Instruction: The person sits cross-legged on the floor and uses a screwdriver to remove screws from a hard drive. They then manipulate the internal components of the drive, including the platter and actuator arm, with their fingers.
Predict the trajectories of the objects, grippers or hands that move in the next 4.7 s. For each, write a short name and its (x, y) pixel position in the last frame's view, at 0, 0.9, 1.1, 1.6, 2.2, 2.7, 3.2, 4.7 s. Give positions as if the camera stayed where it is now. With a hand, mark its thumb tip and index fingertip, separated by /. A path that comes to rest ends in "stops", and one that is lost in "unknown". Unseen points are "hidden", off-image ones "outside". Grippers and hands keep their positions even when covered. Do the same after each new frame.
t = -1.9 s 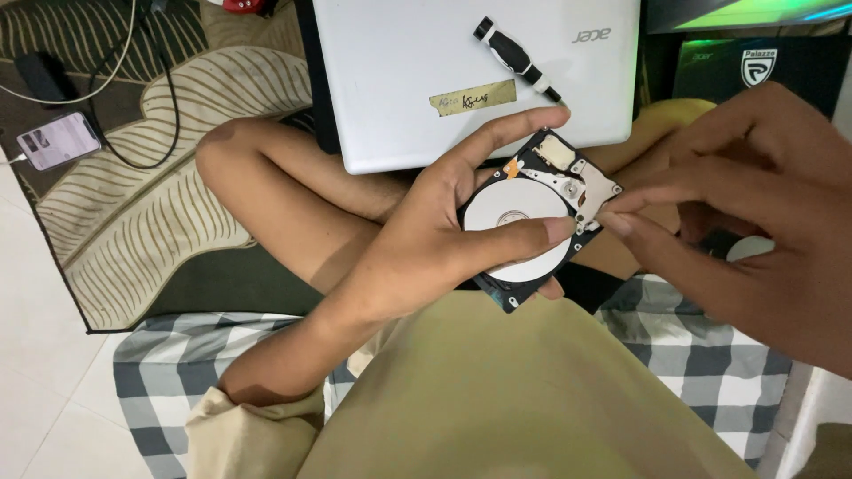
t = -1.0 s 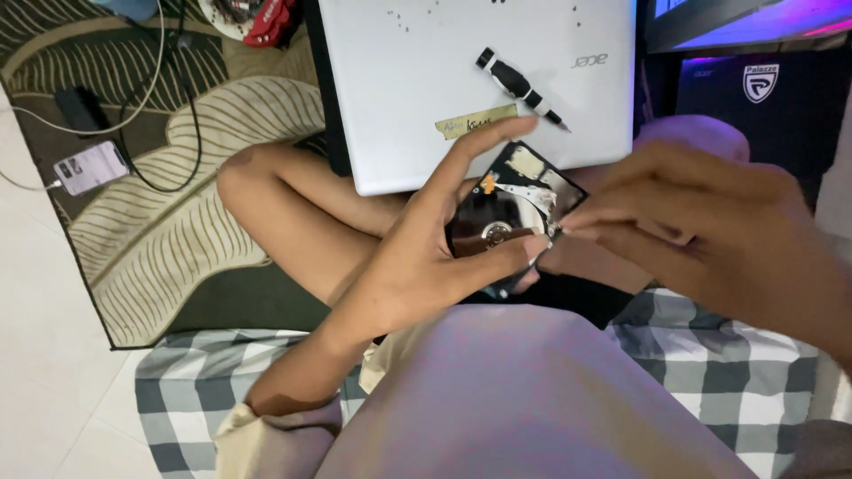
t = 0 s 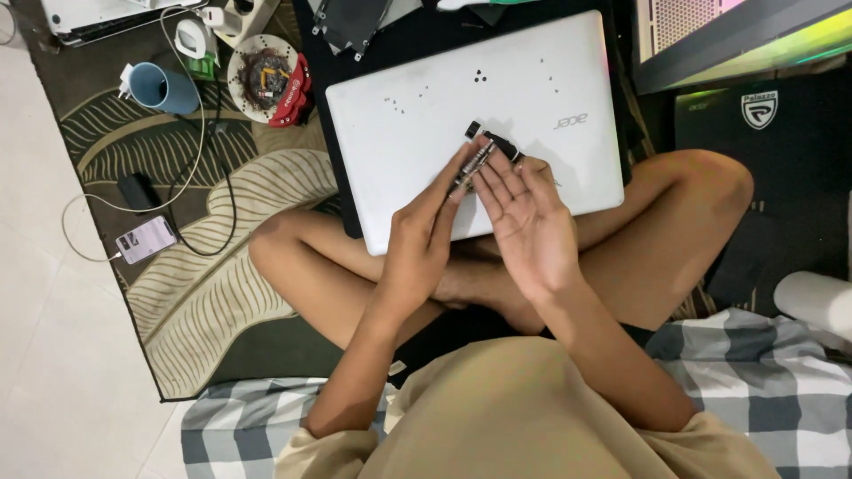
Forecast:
opened hard drive: (474, 165) (459, 218) (459, 220) (463, 237) (460, 241) stops
left hand: (461, 193)/(469, 142) (450, 215)/(447, 167) (451, 220)/(447, 174) (471, 244)/(450, 201) (467, 246)/(450, 208) (453, 240)/(444, 208) (450, 237)/(444, 209) (452, 244)/(433, 202)
right hand: (529, 167)/(524, 176) (505, 181)/(500, 169) (502, 190)/(511, 180) (517, 191)/(518, 196) (518, 201)/(525, 202) (520, 199)/(527, 204) (523, 199)/(527, 202) (517, 195)/(526, 213)

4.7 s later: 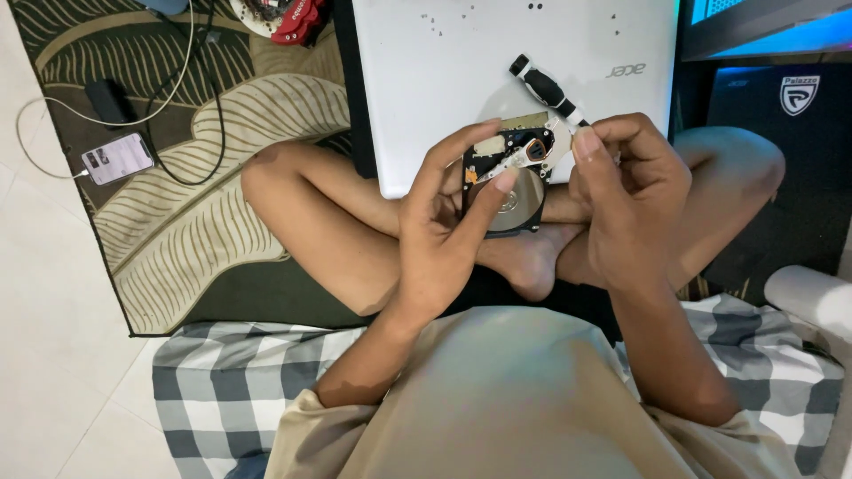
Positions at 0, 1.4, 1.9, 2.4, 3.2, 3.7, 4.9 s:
opened hard drive: (506, 180) (510, 181) (504, 178) (505, 181) (508, 185) (515, 191) (532, 210)
left hand: (506, 182)/(491, 130) (515, 179)/(501, 132) (504, 171)/(490, 129) (499, 175)/(488, 130) (503, 171)/(493, 122) (509, 177)/(504, 124) (527, 220)/(517, 137)
right hand: (583, 136)/(586, 159) (584, 135)/(590, 150) (545, 154)/(554, 157) (550, 149)/(558, 157) (556, 141)/(563, 144) (559, 141)/(578, 132) (534, 190)/(535, 182)

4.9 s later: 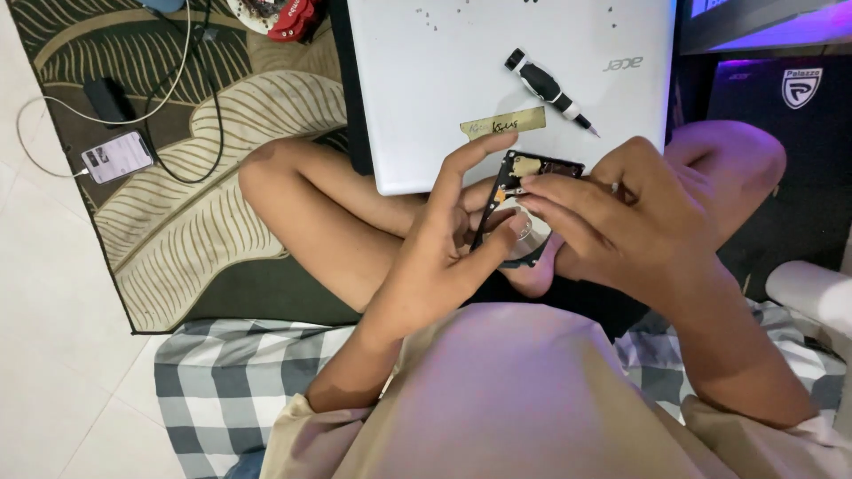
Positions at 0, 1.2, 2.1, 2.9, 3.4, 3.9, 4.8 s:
opened hard drive: (528, 209) (536, 216) (539, 222) (533, 224) (537, 229) (541, 238) (541, 226)
left hand: (523, 219)/(513, 135) (518, 220)/(523, 149) (518, 228)/(529, 153) (512, 229)/(527, 159) (521, 238)/(530, 162) (521, 231)/(513, 171) (529, 225)/(519, 166)
right hand: (530, 189)/(532, 180) (554, 202)/(530, 194) (555, 212)/(538, 206) (545, 228)/(538, 212) (548, 236)/(554, 217) (627, 232)/(613, 190) (602, 196)/(612, 198)

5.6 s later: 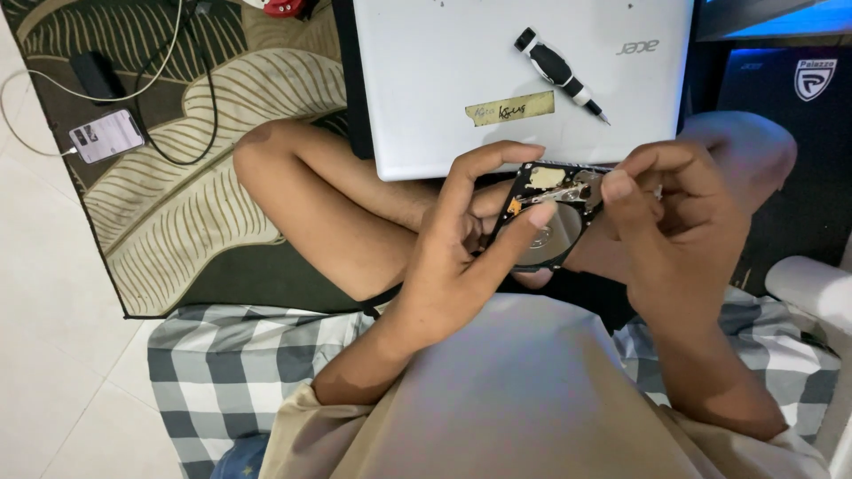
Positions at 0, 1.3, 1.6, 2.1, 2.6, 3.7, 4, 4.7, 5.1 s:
opened hard drive: (549, 216) (547, 214) (548, 213) (553, 217) (557, 217) (556, 225) (557, 226) (568, 224) (570, 246)
left hand: (543, 214)/(534, 155) (545, 206)/(531, 154) (543, 211)/(532, 160) (553, 221)/(540, 168) (549, 230)/(552, 154) (544, 234)/(557, 154) (545, 237)/(557, 160) (545, 238)/(563, 158) (541, 248)/(549, 184)
right hand: (614, 174)/(620, 180) (596, 179)/(611, 177) (597, 184)/(605, 170) (596, 201)/(612, 177) (567, 224)/(570, 198) (587, 215)/(554, 211) (593, 218)/(554, 210) (585, 221)/(555, 213) (619, 284)/(683, 242)

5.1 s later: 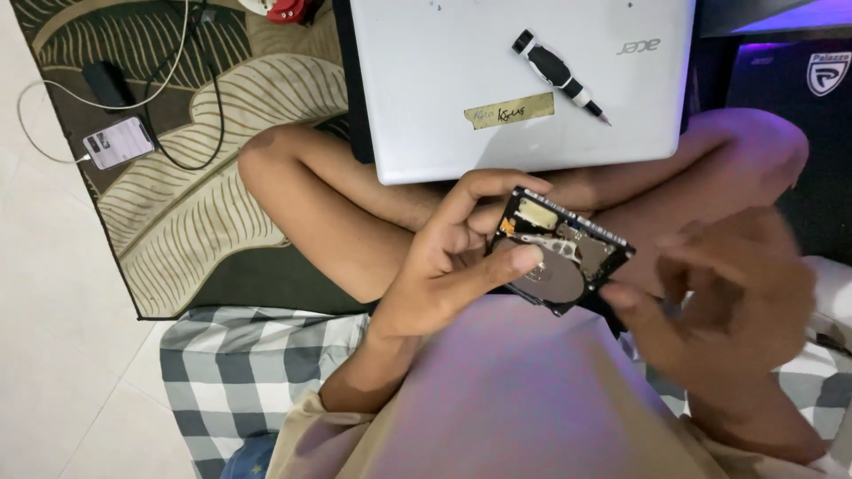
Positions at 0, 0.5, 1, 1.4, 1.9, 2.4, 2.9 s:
opened hard drive: (559, 251) (573, 285) (573, 283) (579, 282) (590, 284) stops
left hand: (529, 254)/(539, 189) (537, 287)/(549, 234) (535, 289)/(547, 239) (547, 301)/(551, 244) (556, 298)/(576, 249) (562, 299)/(571, 245) (566, 290)/(580, 216)
right hand: (611, 288)/(675, 245) (594, 340)/(648, 295) (591, 318)/(640, 282) (607, 312)/(654, 275) (604, 311)/(672, 274) (615, 298)/(682, 265) (617, 287)/(682, 259)

